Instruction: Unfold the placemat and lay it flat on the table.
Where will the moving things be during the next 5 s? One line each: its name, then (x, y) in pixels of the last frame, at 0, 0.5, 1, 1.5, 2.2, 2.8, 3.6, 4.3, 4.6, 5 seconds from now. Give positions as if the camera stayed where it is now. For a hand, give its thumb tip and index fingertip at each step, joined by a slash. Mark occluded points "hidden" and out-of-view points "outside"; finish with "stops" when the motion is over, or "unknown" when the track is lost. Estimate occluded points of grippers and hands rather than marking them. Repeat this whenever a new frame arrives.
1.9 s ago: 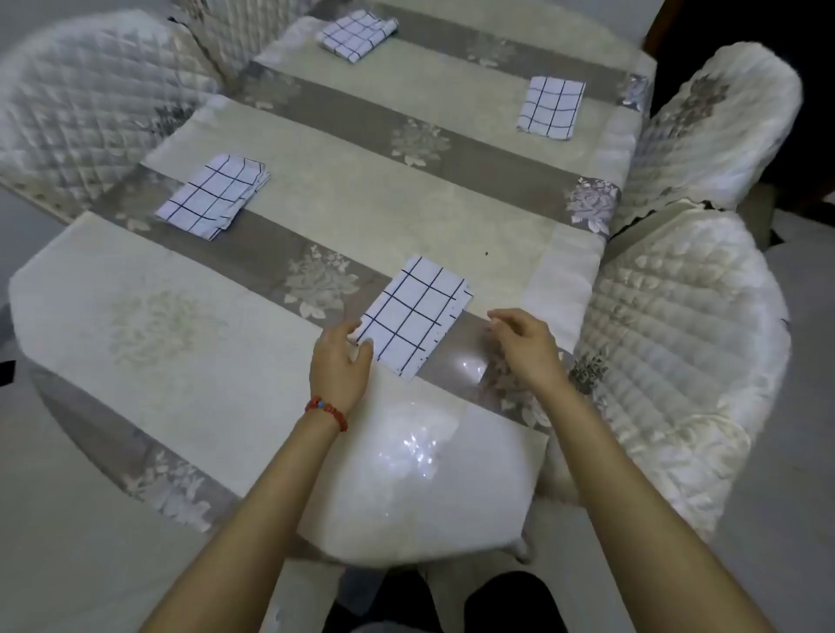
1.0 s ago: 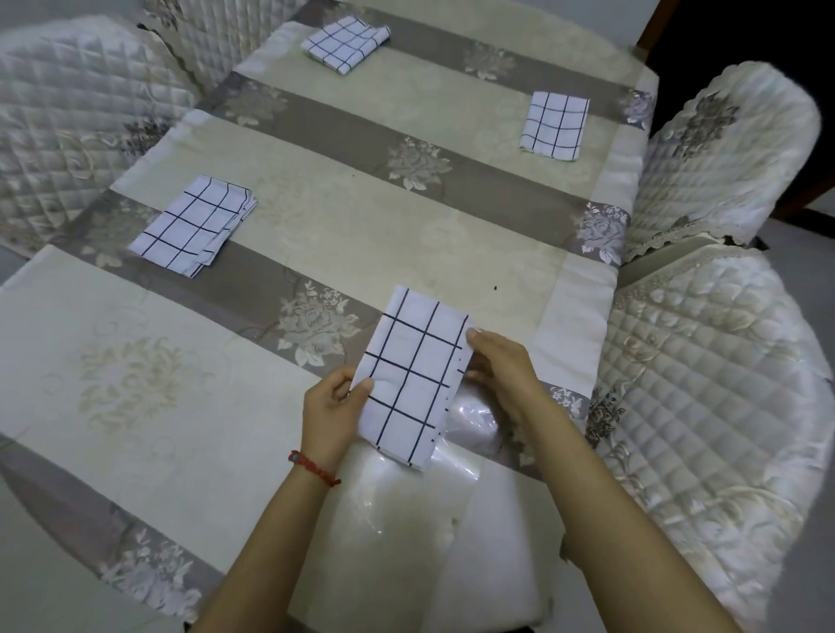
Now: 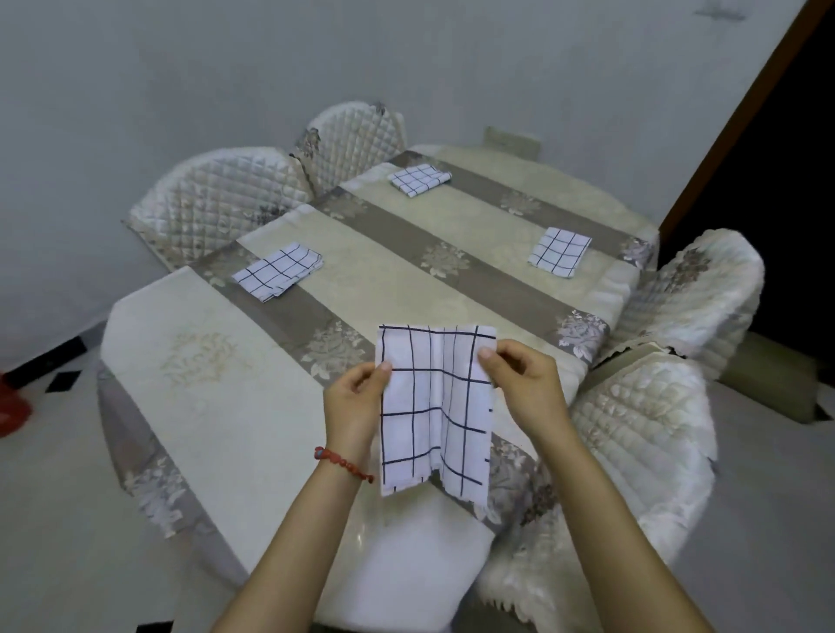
white checkered placemat: (436, 411) (469, 375) (463, 364) (493, 396) (464, 373) (467, 405) (520, 433) (515, 466) (510, 463) (498, 450)
left hand: (388, 363)/(394, 374) (424, 326)/(396, 281) (419, 273)/(401, 305) (482, 348)/(483, 355) (342, 295)/(351, 304) (498, 336)/(503, 329) (449, 310)/(441, 312) (479, 332)/(486, 351) (453, 322)/(471, 333) (467, 326)/(482, 337)
right hand: (480, 349)/(480, 374) (484, 313)/(486, 321) (536, 360)/(542, 380) (467, 355)/(482, 362) (594, 314)/(589, 331) (493, 329)/(497, 338) (514, 322)/(548, 357) (460, 361)/(490, 375) (467, 342)/(462, 358) (458, 321)/(461, 332)

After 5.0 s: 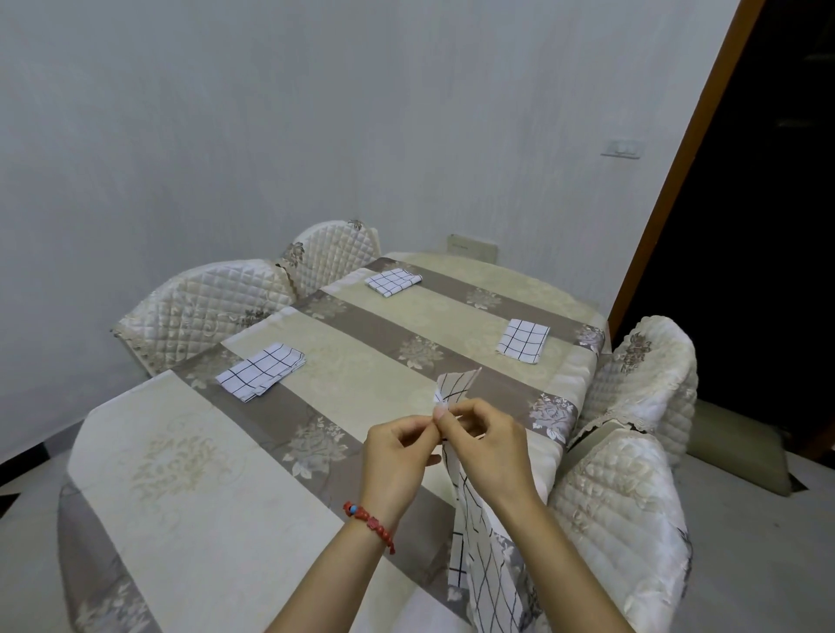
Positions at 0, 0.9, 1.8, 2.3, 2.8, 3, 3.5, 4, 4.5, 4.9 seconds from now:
white checkered placemat: (480, 529) (392, 445) (332, 321) (378, 380) (382, 438) (383, 447) (392, 452) (405, 457) (393, 462) (393, 462)
left hand: (443, 411)/(457, 421) (234, 358)/(244, 363) (112, 292)/(113, 293) (220, 497)/(247, 493) (311, 582)/(304, 579) (326, 600)/(317, 598) (355, 615)/(343, 617) (369, 627)/outside (393, 478)/(366, 466) (403, 452)/(380, 435)
right hand: (436, 408)/(438, 418) (522, 332)/(523, 348) (468, 225)/(462, 226) (495, 325)/(494, 331) (491, 404)/(487, 402) (492, 411)/(488, 409) (497, 412)/(491, 410) (506, 407)/(506, 410) (409, 460)/(390, 443) (411, 447)/(395, 429)

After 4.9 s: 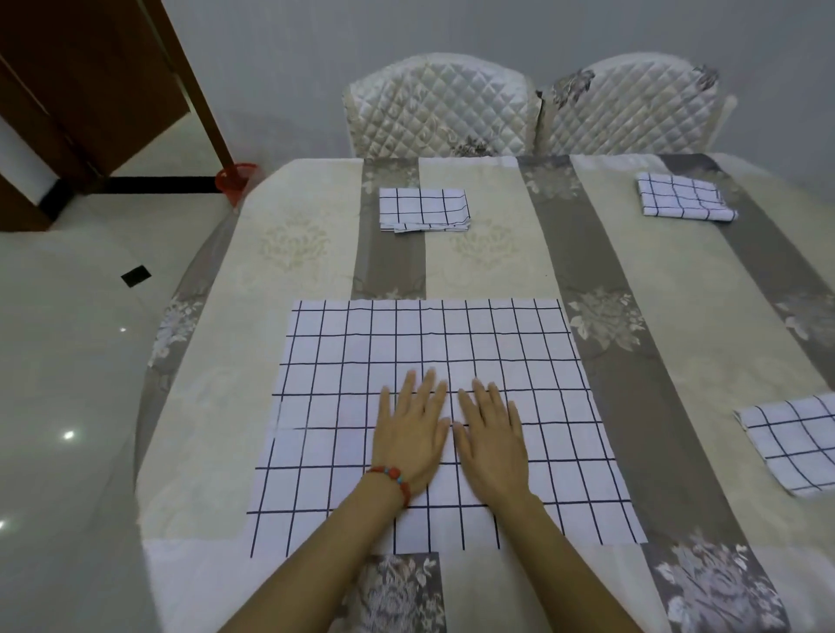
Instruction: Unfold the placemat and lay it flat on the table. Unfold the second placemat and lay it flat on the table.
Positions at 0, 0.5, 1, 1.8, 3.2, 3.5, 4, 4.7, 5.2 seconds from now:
white checkered placemat: (799, 442) (799, 442) (799, 442) (799, 442) outside outside outside outside outside
left hand: (444, 413)/(439, 372) (416, 378)/(408, 341) (420, 399)/(406, 358) (425, 400)/(406, 360) outside outside outside outside outside
right hand: (458, 417)/(465, 381) (457, 422)/(462, 383) (441, 373)/(439, 342) (537, 412)/(546, 385) outside outside outside outside outside

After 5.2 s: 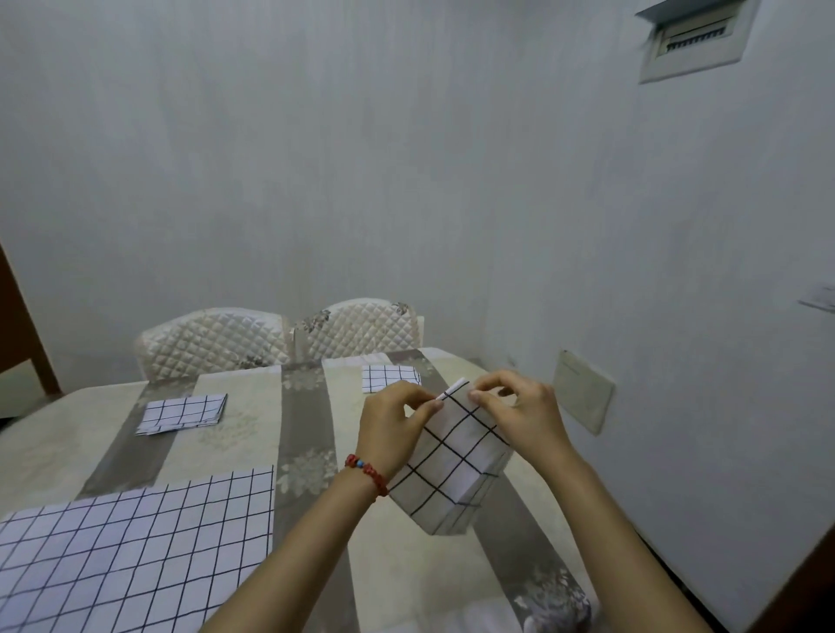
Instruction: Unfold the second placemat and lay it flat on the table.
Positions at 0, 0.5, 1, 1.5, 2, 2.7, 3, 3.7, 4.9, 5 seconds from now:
white checkered placemat: (451, 459) (429, 449) (425, 442) (475, 454) (442, 467) (511, 457) (526, 480) (430, 476) (418, 508) (419, 508)
left hand: (439, 398)/(438, 400) (404, 337)/(407, 344) (360, 340)/(364, 345) (434, 361)/(428, 343) (421, 358)/(424, 372) (432, 441)/(416, 444) (404, 453)/(379, 462) (354, 403)/(346, 409) (364, 486)/(354, 472) (373, 504)/(358, 484)
right hand: (470, 392)/(473, 395) (476, 428)/(489, 434) (510, 380)/(514, 383) (481, 365)/(481, 373) (494, 366)/(492, 374) (528, 323)/(526, 324) (574, 306)/(574, 309) (511, 375)/(511, 386) (504, 451)/(498, 450) (503, 452)/(497, 450)

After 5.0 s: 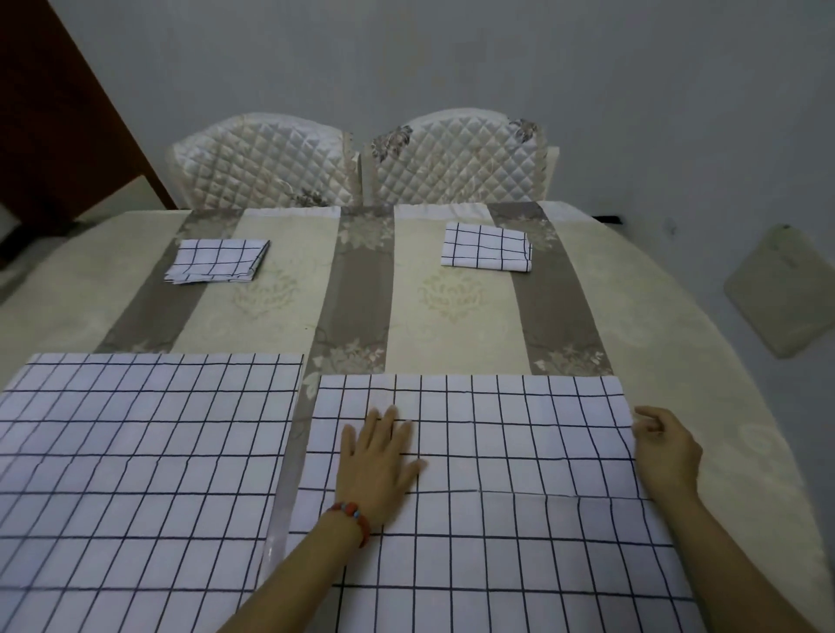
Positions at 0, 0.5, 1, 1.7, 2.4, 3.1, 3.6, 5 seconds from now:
left hand: (419, 452)/(406, 413) (423, 437)/(408, 394) (424, 437)/(407, 394) (427, 437)/(410, 393) (436, 447)/(411, 392) (504, 487)/(492, 436) (426, 509)/(402, 458) outside
right hand: (652, 423)/(639, 412) (644, 410)/(634, 402) (628, 437)/(641, 446) (511, 438)/(525, 404) (564, 456)/(594, 434) (532, 529)/(555, 481) (425, 472)/(425, 429) outside

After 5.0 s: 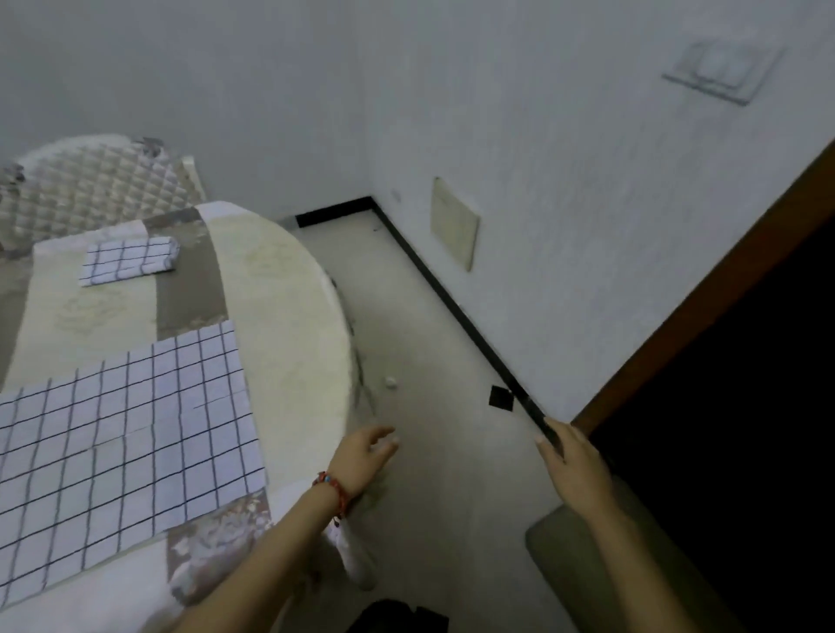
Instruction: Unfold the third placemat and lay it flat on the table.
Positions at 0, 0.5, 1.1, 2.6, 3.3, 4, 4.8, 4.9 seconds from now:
white checkered placemat: (128, 260) (128, 260) (128, 260) (128, 260) (143, 236) (179, 200) (185, 204) (184, 209)
left hand: (396, 437)/(394, 427) (419, 369)/(416, 372) (390, 277)/(395, 277) (174, 244)/(165, 256) (158, 242)/(162, 242) (178, 186)/(169, 199) (161, 215)/(174, 209) (162, 224)/(163, 225)
right hand: (538, 435)/(543, 414) (553, 379)/(558, 376) (496, 273)/(496, 281) (215, 192)/(211, 198) (191, 203)/(185, 209) (171, 184)/(174, 182) (162, 172)/(159, 166) (158, 170)/(155, 162)

